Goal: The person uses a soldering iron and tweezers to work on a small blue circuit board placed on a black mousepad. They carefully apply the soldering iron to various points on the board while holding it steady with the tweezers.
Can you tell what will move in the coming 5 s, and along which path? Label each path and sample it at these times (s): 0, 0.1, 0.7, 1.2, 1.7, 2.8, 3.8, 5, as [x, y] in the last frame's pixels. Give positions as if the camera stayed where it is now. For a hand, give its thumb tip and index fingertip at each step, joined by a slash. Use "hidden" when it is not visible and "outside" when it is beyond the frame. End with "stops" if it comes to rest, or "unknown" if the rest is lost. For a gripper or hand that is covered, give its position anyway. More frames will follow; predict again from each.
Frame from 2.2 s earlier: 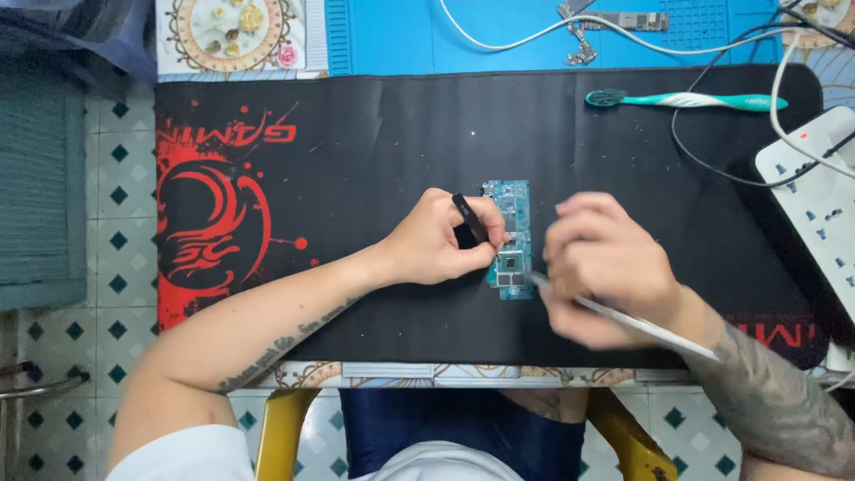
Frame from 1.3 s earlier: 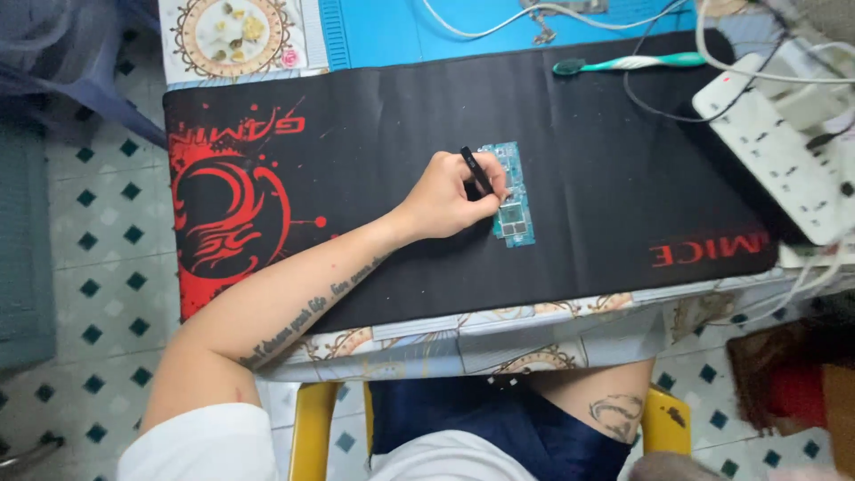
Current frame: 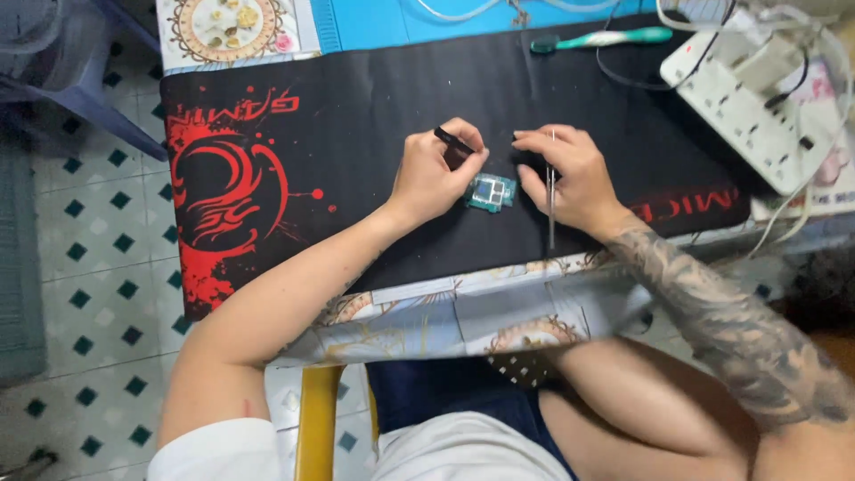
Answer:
blue circuit board: [478, 188] [477, 188] [486, 175] [502, 170] [510, 162] [508, 177] stops
black tweezers: [454, 142] [452, 141] [445, 163] [444, 143] [455, 161] [456, 171] stops
slim silver metal tool: [552, 191] [550, 200] [546, 164] [567, 145] [566, 151] [568, 179] stops
left hand: [480, 156]/[479, 151] [477, 150]/[477, 147] [478, 173]/[476, 168] [475, 148]/[477, 142] [486, 157]/[484, 158] [484, 169]/[494, 166] stops
right hand: [523, 167]/[513, 145] [502, 196]/[505, 155] [509, 141]/[506, 137] [511, 144]/[509, 136] [511, 152]/[513, 148] [512, 172]/[521, 178] stops

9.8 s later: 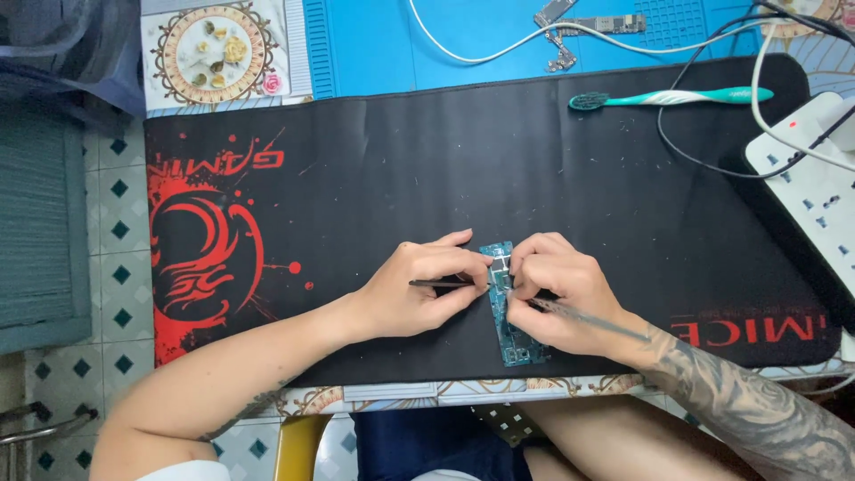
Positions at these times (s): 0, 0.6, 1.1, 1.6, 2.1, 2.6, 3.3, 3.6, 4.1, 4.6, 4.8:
slim silver metal tool: [581, 315] [582, 325] [575, 328] [572, 337] [571, 337] [574, 338] stops

